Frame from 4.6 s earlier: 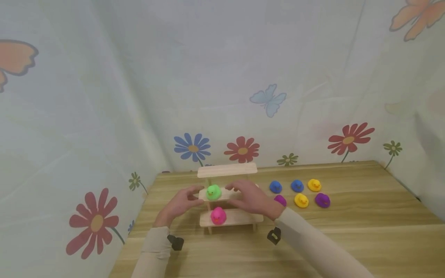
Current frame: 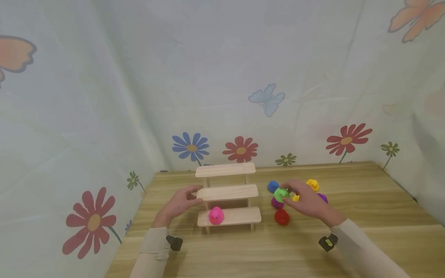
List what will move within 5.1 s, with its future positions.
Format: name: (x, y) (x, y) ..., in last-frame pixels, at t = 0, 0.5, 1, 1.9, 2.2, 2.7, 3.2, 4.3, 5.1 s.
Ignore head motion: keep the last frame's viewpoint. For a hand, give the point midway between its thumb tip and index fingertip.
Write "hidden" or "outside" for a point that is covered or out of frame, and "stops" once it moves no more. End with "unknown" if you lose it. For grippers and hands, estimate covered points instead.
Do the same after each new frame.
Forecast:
green rubber duck: (281, 195) (292, 203) (299, 209) (304, 218) (304, 219) (304, 218) (303, 217) hidden (304, 216)
right hand: (275, 193) (286, 201) (293, 206) (298, 216) (298, 216) (297, 216) (297, 215) (268, 212) (236, 217)

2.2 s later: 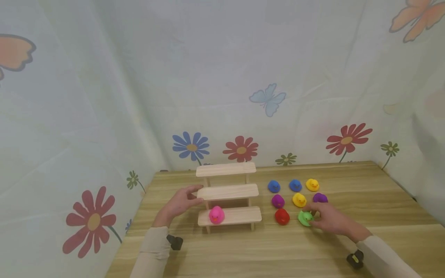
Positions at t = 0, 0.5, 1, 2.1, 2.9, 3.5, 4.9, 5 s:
right hand: (298, 216) (298, 216) (297, 214) (269, 212) (236, 217) (218, 216) (211, 215) (212, 215)

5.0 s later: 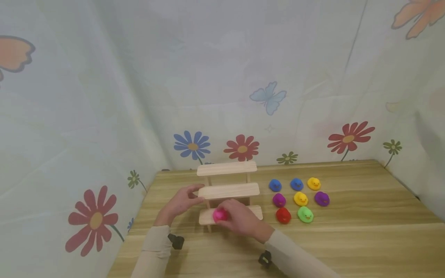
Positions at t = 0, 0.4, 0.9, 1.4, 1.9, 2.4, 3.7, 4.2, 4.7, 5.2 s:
pink rubber duck: (220, 215) (230, 215) (245, 213) (260, 208) (278, 201) (294, 200) (326, 206) (330, 214) stops
right hand: (213, 214) (222, 215) (237, 214) (251, 208) (270, 201) (287, 200) (317, 206) (320, 213) (321, 218) (320, 217)

